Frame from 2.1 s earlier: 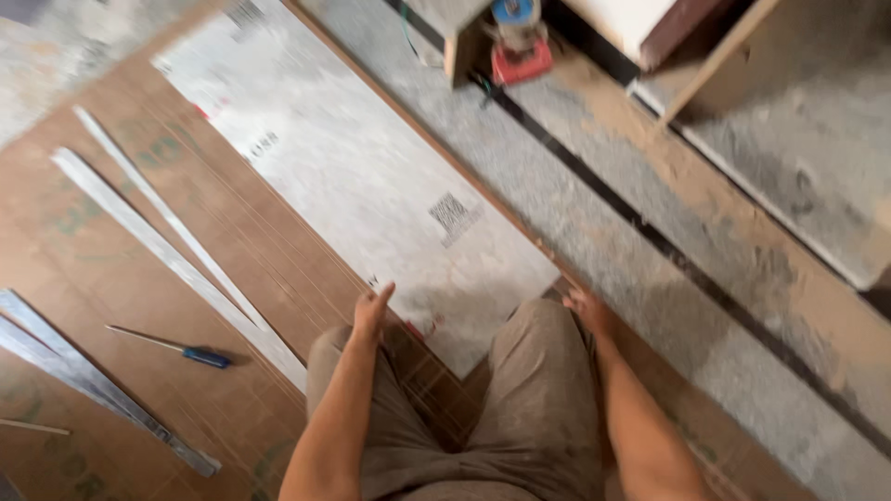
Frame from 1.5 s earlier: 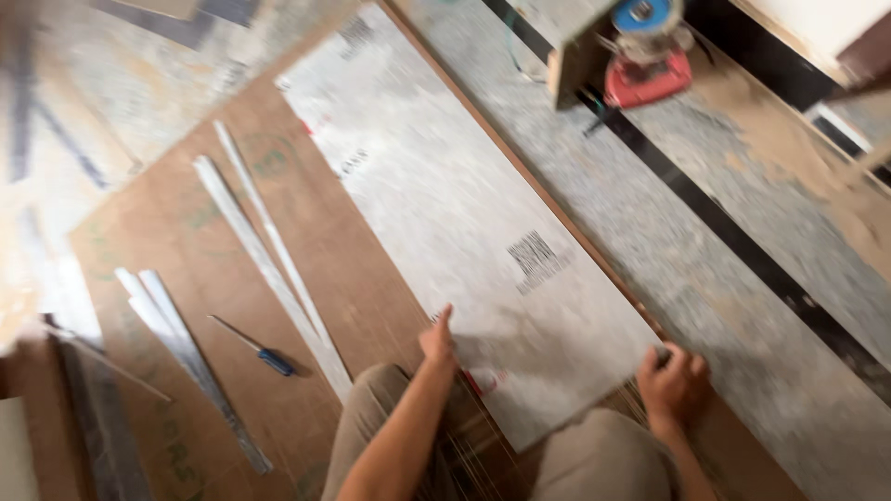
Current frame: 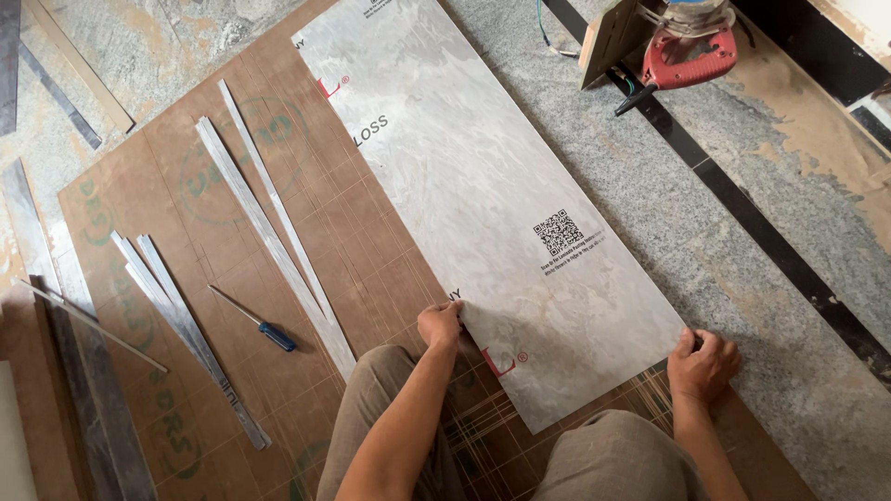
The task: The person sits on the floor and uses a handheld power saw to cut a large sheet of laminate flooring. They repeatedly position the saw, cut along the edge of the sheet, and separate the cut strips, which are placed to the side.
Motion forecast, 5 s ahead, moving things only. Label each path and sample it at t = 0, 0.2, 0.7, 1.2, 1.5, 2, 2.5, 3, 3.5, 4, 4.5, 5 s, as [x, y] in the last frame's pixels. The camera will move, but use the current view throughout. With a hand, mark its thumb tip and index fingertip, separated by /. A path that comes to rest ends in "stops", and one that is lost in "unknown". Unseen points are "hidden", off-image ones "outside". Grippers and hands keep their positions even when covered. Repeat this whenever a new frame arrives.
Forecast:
large white marbled laminate sheet: [480, 209] [481, 209] [480, 210] [457, 183] [454, 186] [463, 207] [461, 214] [459, 212] [450, 186] [466, 206] [459, 192] [459, 192]
left hand: [459, 302]/[456, 307] [459, 302]/[456, 309] [459, 301]/[455, 310] [458, 309]/[454, 318] [457, 311]/[448, 322] [564, 153]/[567, 153] [555, 147]/[550, 152] [555, 146]/[549, 145] [558, 152]/[562, 137] [552, 183]/[532, 159] [537, 245]/[490, 181] [530, 243]/[485, 174]
right hand: [683, 319]/[697, 330] [683, 319]/[697, 331] [692, 319]/[701, 323] [692, 333]/[710, 328] [692, 336]/[709, 334] [684, 339]/[695, 339] [685, 341]/[696, 342] [688, 337]/[697, 334] [696, 337]/[710, 333] [692, 347]/[702, 345] [737, 153]/[728, 166] [713, 33]/[710, 33]

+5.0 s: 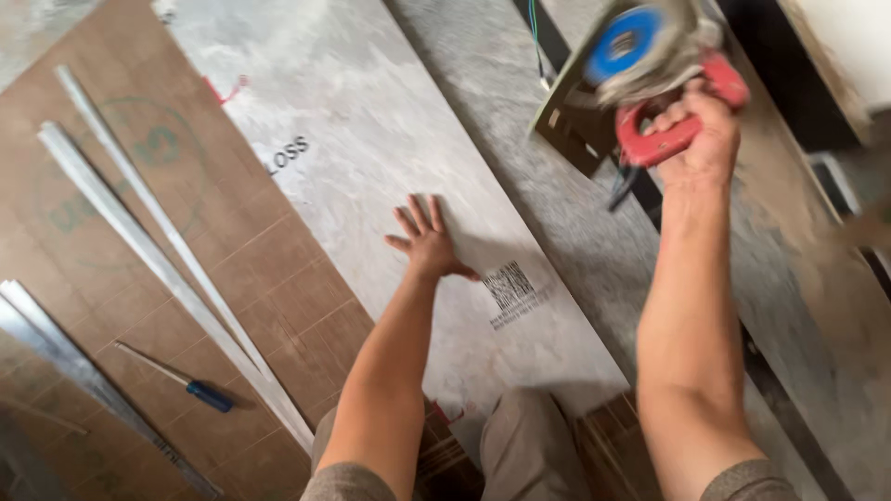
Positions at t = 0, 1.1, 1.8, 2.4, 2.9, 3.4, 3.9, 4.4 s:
red power saw with base plate: [654, 84] [696, 413] [692, 399] [669, 364] [626, 306] [578, 239] [536, 184] [494, 117]
left hand: [477, 284]/[427, 197] [484, 331]/[422, 254] [486, 333]/[424, 254] [486, 332]/[425, 254] [487, 330]/[426, 254] [490, 330]/[429, 255] [491, 332]/[431, 256] [478, 333]/[433, 256]
right hand: [694, 95]/[690, 94] [699, 483]/[711, 455] [698, 445]/[711, 444] [677, 406]/[689, 403] [634, 334]/[651, 337] [583, 251]/[601, 260] [533, 173]/[544, 180] [491, 105]/[510, 126]

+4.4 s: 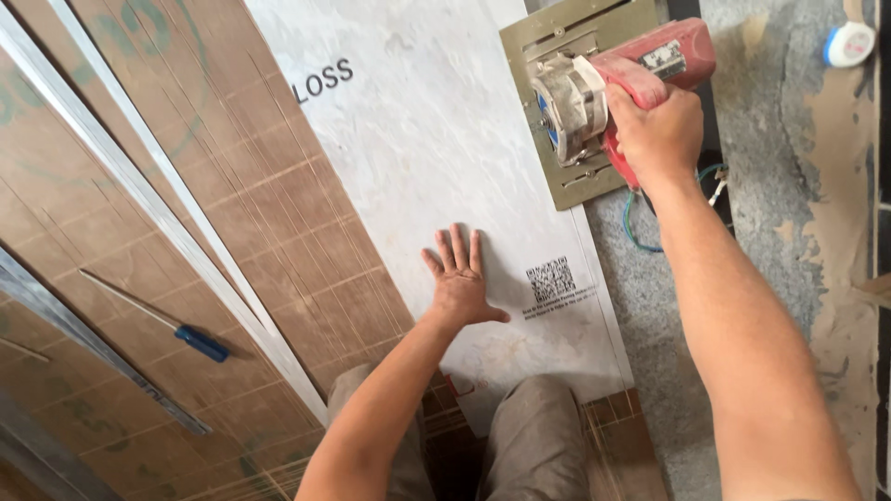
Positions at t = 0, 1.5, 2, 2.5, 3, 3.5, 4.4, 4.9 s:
red power saw with base plate: [601, 97] outside outside outside [799, 19] [802, 28] outside outside
left hand: [505, 318]/[469, 227] [448, 123]/[370, 30] [447, 121]/[367, 30] [444, 127]/[356, 30] [443, 127]/[350, 26] [441, 125]/[349, 18] [269, 445]/outside unknown
right hand: [610, 87]/[620, 115] outside outside outside [852, 84]/[823, 51] [848, 81]/[818, 56] [599, 377]/[626, 365] [594, 458]/[610, 438]

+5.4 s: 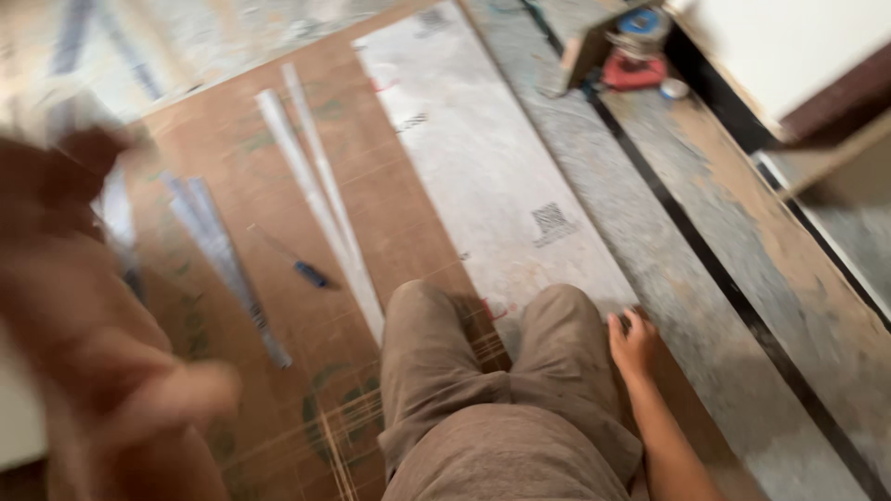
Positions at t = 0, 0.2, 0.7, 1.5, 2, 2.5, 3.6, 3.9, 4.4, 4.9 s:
thin white laminate strip: hidden hidden [532, 135] [375, 180] [318, 196] [311, 212] [305, 230] stops
right hand: [605, 306]/[623, 299] [615, 293]/[638, 287] [611, 276]/[620, 275] [443, 321]/[445, 316] [529, 339]/[537, 324] [515, 338]/[523, 318] stops

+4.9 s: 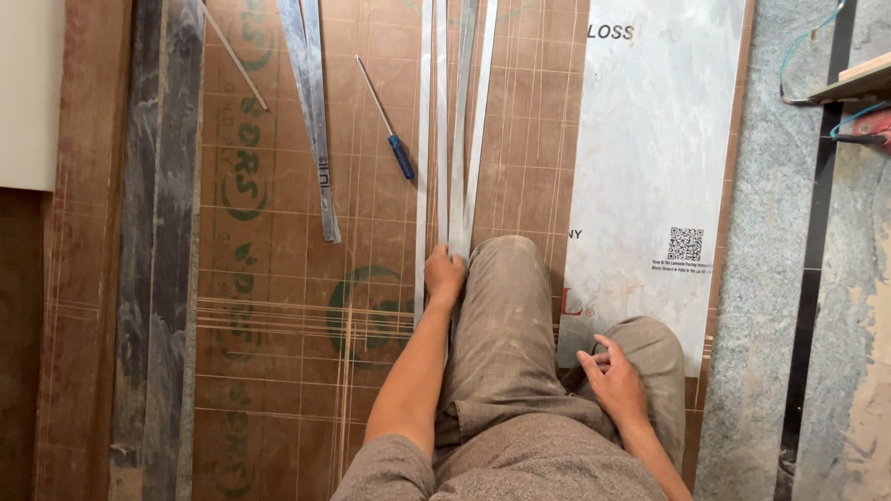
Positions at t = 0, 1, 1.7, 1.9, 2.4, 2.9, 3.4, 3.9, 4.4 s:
thin white laminate strip: [482, 97] [482, 97] [482, 97] [482, 97] [493, 91] [481, 80] [487, 63] stops
thin white laminate strip: [443, 104] [443, 104] [443, 99] [435, 115] [436, 101] [436, 101] [436, 101] [430, 119] [432, 111]
thin white laminate strip: [462, 104] [460, 90] [455, 107] [445, 115] [452, 99] [452, 99] [452, 99] [438, 103] [458, 61]
left hand: [458, 248]/[448, 237] [458, 258]/[453, 252] [445, 260]/[438, 237] [436, 259]/[433, 246] [456, 271]/[448, 273] [457, 280]/[457, 272] [439, 289]/[416, 279] [422, 294]/[415, 295] [425, 288]/[423, 292]
right hand: [580, 355]/[597, 337] [578, 354]/[595, 336] [578, 353]/[595, 335] [578, 354]/[596, 336] [578, 351]/[595, 333] [575, 339]/[591, 321] stops

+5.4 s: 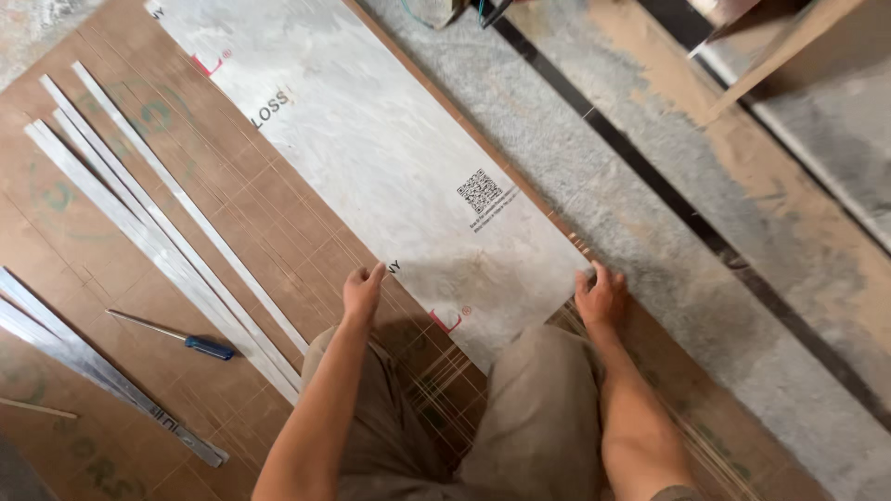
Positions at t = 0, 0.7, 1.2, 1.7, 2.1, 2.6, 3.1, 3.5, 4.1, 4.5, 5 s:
left hand: [382, 259]/[375, 274] [391, 241]/[380, 264] [382, 243]/[387, 258] [388, 247]/[393, 261] [397, 256]/[386, 271] [401, 262]/[391, 274] [403, 263]/[382, 276] [459, 201]/[442, 183] [483, 146]/[465, 131] [345, 204]/[339, 215] [336, 208]/[334, 213]
right hand: [573, 256]/[593, 243] [570, 267]/[591, 265] [571, 264]/[592, 260] [570, 263]/[592, 258] [577, 259]/[596, 257] [583, 261]/[599, 257] [581, 260]/[607, 264] [581, 258]/[602, 269] [577, 265]/[597, 279] stops

